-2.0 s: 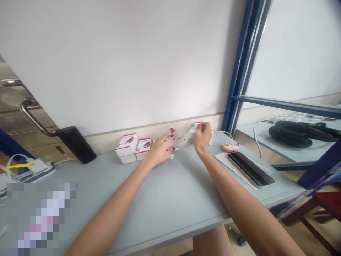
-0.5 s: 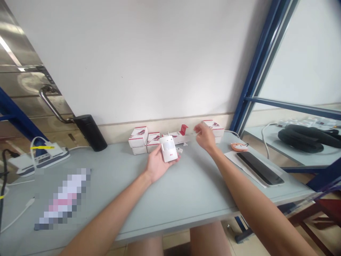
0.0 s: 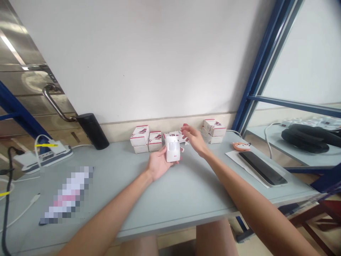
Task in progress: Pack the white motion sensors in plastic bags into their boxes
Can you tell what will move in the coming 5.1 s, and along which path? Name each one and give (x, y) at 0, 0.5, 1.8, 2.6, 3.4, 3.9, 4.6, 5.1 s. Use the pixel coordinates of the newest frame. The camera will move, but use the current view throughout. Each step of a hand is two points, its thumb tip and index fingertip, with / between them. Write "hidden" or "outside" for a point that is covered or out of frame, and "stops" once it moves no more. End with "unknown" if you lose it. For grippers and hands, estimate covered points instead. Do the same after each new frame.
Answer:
white motion sensor: (173, 149) (178, 155) (176, 159) stops
left hand: (169, 146)/(177, 141) (174, 151)/(184, 151) (171, 154)/(182, 160) stops
right hand: (185, 132)/(181, 132) (191, 125)/(187, 130) (211, 117)/(204, 122) (210, 120)/(204, 123) (210, 119)/(204, 123) (210, 119)/(204, 123) (209, 120)/(207, 120) (209, 120)/(207, 120)

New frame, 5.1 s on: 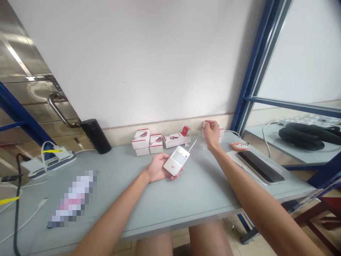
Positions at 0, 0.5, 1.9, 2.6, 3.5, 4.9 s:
white motion sensor: (177, 161) (177, 161) (177, 160) (176, 159) (169, 153) (164, 147)
left hand: (171, 156)/(182, 161) (171, 156)/(182, 161) (171, 156)/(182, 161) (171, 155)/(181, 159) (164, 150)/(174, 150) (159, 146)/(168, 144)
right hand: (207, 122)/(205, 122) (207, 122)/(206, 122) (207, 122)/(206, 122) (203, 123)/(202, 124) (202, 133)/(201, 134) (200, 125)/(198, 125)

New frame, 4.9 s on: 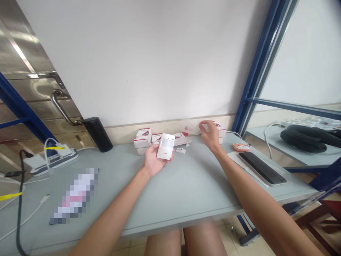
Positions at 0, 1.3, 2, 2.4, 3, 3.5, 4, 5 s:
clear plastic bag: (193, 127) (182, 135) (178, 129) (173, 131) (173, 132) (174, 134) (168, 134) (170, 138)
left hand: (161, 145)/(170, 144) (165, 146)/(176, 146) (164, 146)/(173, 144) (163, 146)/(172, 141) (167, 147)/(169, 139) (170, 145)/(170, 143) (166, 143)/(166, 141) (170, 146)/(169, 141)
right hand: (202, 125)/(200, 125) (192, 131)/(189, 132) (191, 131)/(189, 127) (179, 139)/(176, 137) (180, 141)/(175, 136) (176, 144)/(172, 138) (172, 141)/(175, 137) (173, 149)/(175, 146)

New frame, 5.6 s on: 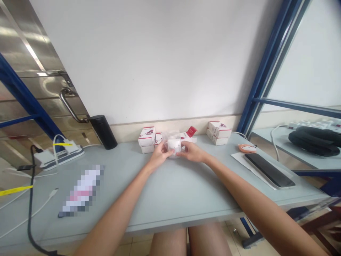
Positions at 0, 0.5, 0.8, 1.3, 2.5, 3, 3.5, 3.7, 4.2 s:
white motion sensor: (174, 146) (174, 146) (170, 143) (164, 140) (172, 146) (182, 143) (174, 140) stops
clear plastic bag: (173, 142) (174, 144) (169, 142) (163, 139) (172, 145) (181, 143) (174, 140) stops
left hand: (177, 151)/(174, 140) (179, 158)/(176, 149) (176, 147)/(171, 142) (165, 137)/(164, 134) (166, 139)/(163, 137) (174, 150)/(178, 138) (169, 137)/(168, 145) (167, 136)/(167, 144) (164, 136)/(166, 143)
right hand: (177, 154)/(176, 150) (178, 159)/(180, 158) (177, 152)/(178, 152) (175, 143)/(176, 139) (183, 141)/(185, 145) (188, 134)/(187, 138) (184, 138)/(185, 142) stops

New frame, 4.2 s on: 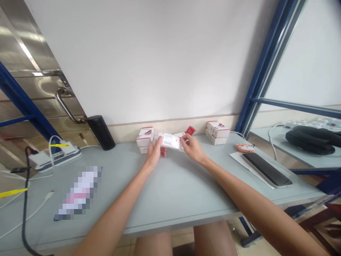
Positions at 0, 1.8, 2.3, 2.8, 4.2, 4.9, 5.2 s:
white motion sensor: (170, 142) (204, 123) (195, 119) hidden hidden hidden hidden
clear plastic bag: (170, 142) (204, 123) (194, 120) hidden hidden hidden hidden
white and red cardboard box: hidden (185, 137) (178, 144) (172, 152) stops
white mounting bracket: hidden (185, 148) (185, 148) hidden (170, 146) hidden hidden
left hand: (163, 136)/(165, 144) (186, 139)/(184, 131) (167, 138)/(171, 136) (165, 141)/(173, 141) (174, 150)/(166, 149) (174, 148)/(168, 146) (176, 150)/(168, 137)
right hand: (181, 139)/(181, 143) (197, 127)/(214, 116) (189, 128)/(204, 108) (179, 139)/(175, 132) (179, 146)/(171, 146) (177, 145)/(169, 141) (193, 137)/(190, 134)

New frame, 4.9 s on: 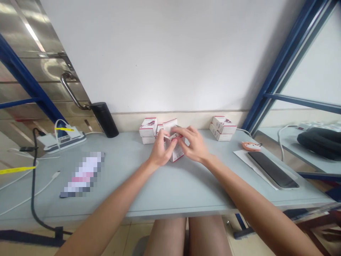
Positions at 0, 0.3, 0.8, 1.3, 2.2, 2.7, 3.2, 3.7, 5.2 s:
small white plastic piece: (193, 138) (193, 138) (196, 126) hidden hidden hidden hidden hidden hidden
left hand: (176, 140)/(170, 138) (178, 143)/(170, 129) (178, 142)/(179, 134) (180, 146)/(183, 137) (178, 143)/(181, 136) (178, 142)/(180, 136) (178, 143)/(181, 137) (176, 140)/(175, 127) (176, 139)/(177, 130)
right hand: (179, 137)/(171, 133) (197, 131)/(193, 127) (194, 125)/(193, 126) (186, 131)/(184, 132) (182, 132)/(181, 127) (182, 131)/(180, 126) (183, 135)/(179, 129) (181, 130)/(179, 129) (180, 130)/(178, 129)

